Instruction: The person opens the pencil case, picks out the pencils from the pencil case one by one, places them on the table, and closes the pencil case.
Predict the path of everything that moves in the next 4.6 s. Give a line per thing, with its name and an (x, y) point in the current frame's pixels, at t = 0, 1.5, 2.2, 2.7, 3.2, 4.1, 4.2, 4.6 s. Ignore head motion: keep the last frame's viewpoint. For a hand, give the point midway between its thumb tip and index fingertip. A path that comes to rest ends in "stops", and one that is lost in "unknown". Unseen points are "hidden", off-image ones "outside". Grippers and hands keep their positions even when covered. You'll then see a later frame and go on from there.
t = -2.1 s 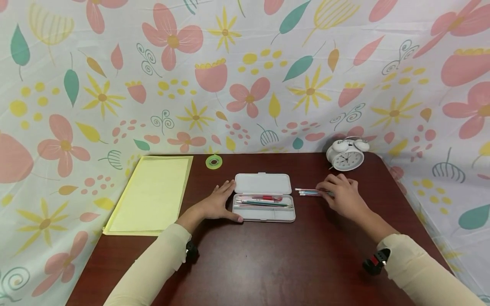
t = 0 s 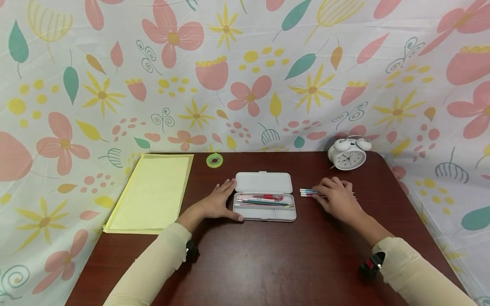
dark teal pencil: (264, 201) (264, 201) (263, 202) (263, 202) (263, 201) (289, 192) (300, 192) (320, 191)
right hand: (320, 194) (288, 205) (280, 204) (267, 202) (263, 200) (291, 195) (296, 194) (316, 192)

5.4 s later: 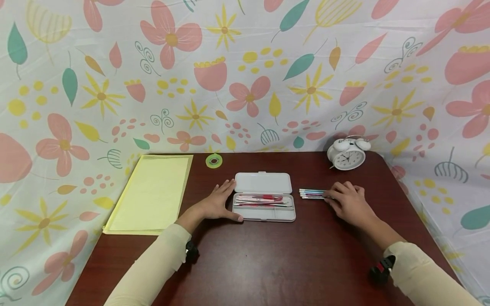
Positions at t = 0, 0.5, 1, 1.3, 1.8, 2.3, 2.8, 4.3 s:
right hand: (332, 199) (332, 200) (331, 200) (331, 199) (332, 199) (327, 197) (300, 198) (289, 203)

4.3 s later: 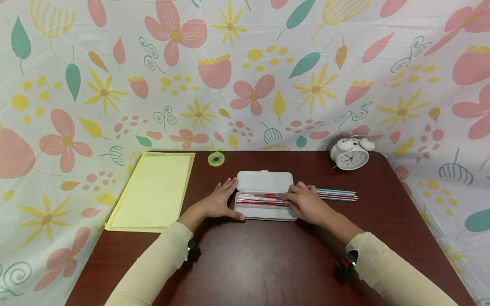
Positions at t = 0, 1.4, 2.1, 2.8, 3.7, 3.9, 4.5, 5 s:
red pencil: (264, 202) (265, 201) (268, 194) (291, 190) (327, 194) (331, 197) (333, 201) (334, 201)
right hand: (291, 203) (264, 200) (273, 197) (293, 192) (328, 195) (332, 198) (335, 201) (335, 201)

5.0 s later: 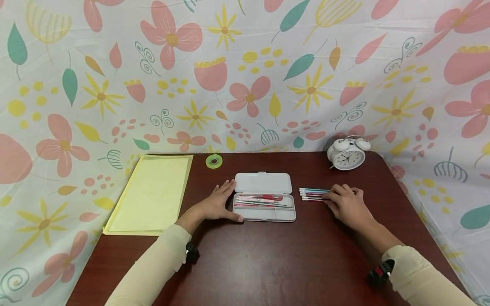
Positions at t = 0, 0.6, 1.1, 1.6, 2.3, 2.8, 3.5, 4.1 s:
right hand: (332, 201) (319, 197) (290, 203) (287, 204) (286, 205) (280, 204) (261, 203) (269, 198)

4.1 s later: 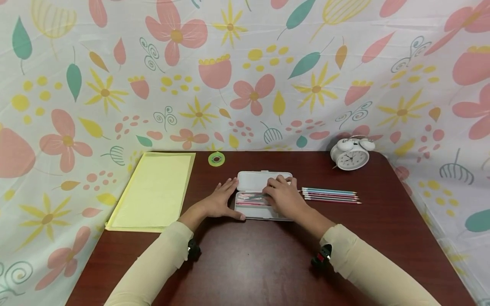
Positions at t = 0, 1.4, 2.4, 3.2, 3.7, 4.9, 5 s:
green pencil: (268, 196) (315, 194) (334, 202) stops
right hand: (272, 197) (317, 195) (336, 202) (336, 203) (331, 200) (288, 206) (288, 207)

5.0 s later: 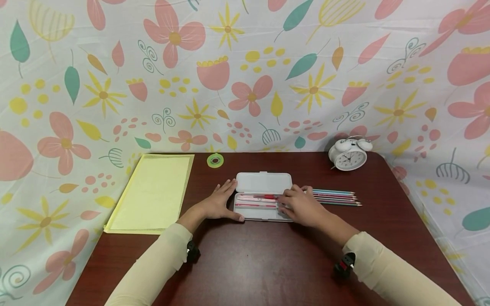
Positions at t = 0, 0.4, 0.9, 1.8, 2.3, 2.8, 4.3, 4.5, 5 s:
right hand: (286, 207) (287, 211) (285, 210) (289, 199) (296, 177) (294, 176) (306, 177) (308, 180) (310, 190)

